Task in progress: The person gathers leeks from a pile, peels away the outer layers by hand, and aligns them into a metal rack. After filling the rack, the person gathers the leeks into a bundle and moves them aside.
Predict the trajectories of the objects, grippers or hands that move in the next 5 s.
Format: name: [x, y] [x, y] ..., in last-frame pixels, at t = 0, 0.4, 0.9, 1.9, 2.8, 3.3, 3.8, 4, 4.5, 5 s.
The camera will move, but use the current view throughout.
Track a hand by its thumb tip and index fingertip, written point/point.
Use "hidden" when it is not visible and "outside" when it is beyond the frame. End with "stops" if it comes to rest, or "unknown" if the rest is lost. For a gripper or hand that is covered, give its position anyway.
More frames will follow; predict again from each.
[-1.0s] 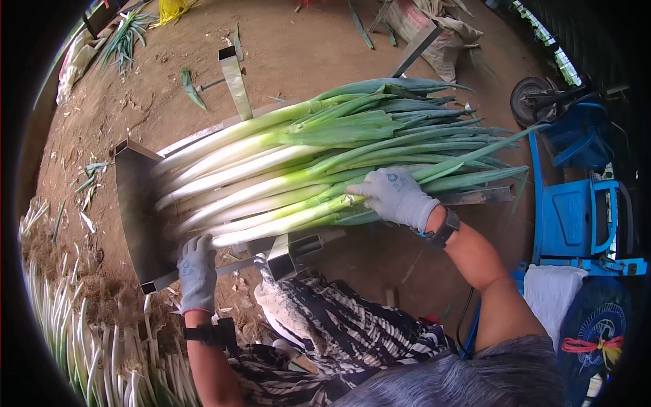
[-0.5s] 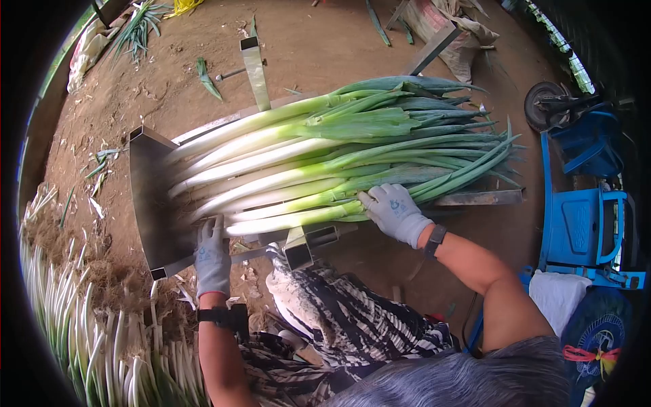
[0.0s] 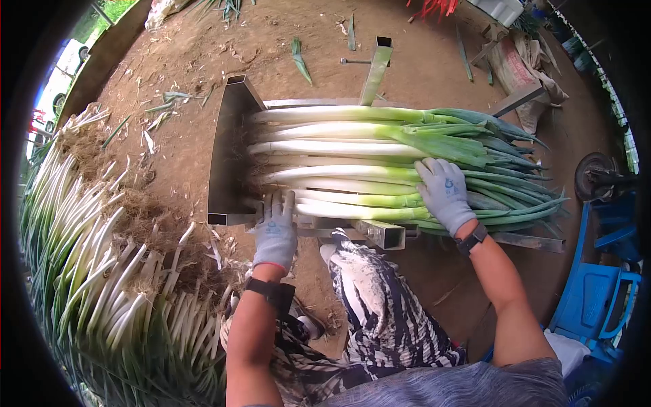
thick leek with long white stalk: [392, 174] [409, 182] [426, 142] [395, 180] [395, 182] [411, 198] [401, 200] [401, 178] [382, 179] [367, 169]
left hand: [291, 222]/[288, 193] [283, 221]/[280, 196] [284, 227]/[279, 192] [279, 215]/[274, 188] [281, 220]/[278, 190] [282, 220]/[276, 190] [281, 226]/[275, 197] [281, 224]/[276, 194] [274, 221]/[269, 193] [206, 344]/[199, 337]
right hand: [424, 187]/[421, 168] [432, 192]/[430, 177] [473, 156]/[462, 131] [411, 224]/[397, 206] [413, 196]/[415, 180] [446, 219]/[447, 197] [430, 215]/[423, 195] [430, 188]/[417, 165] [405, 192]/[402, 171] [411, 209]/[399, 193]

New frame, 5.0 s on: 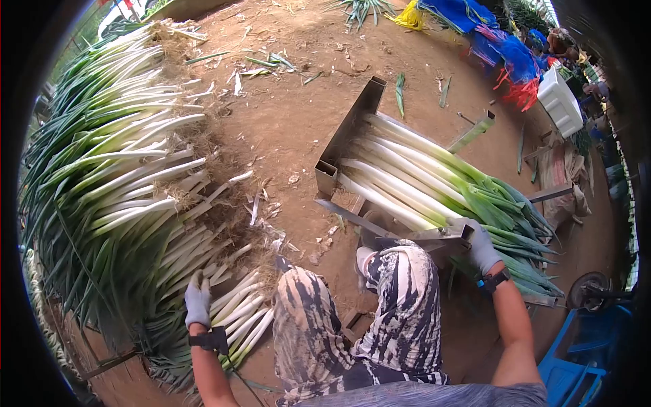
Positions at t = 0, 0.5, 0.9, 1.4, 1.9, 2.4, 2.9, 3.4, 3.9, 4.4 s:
small bunch of leeks with roots: [232, 326] [232, 326] [232, 326] [232, 326] [232, 326] [232, 326] [230, 330] [184, 348] [201, 361] [220, 353]
left hand: [206, 280]/[201, 271] [278, 340]/[274, 333] [279, 324]/[275, 319] [265, 324]/[253, 317] [265, 330]/[237, 309] [251, 324]/[243, 313] [260, 313]/[257, 310] [213, 335]/[208, 330] [214, 401]/[206, 380] [191, 406]/[201, 346]
right hand: [455, 239]/[451, 224] [439, 238]/[437, 231] [420, 216]/[420, 206] [355, 196]/[367, 185] [343, 210]/[351, 190] [370, 276]/[365, 256] [371, 274]/[368, 260] [367, 290]/[362, 267] [222, 390]/[210, 374] [231, 369]/[222, 349]

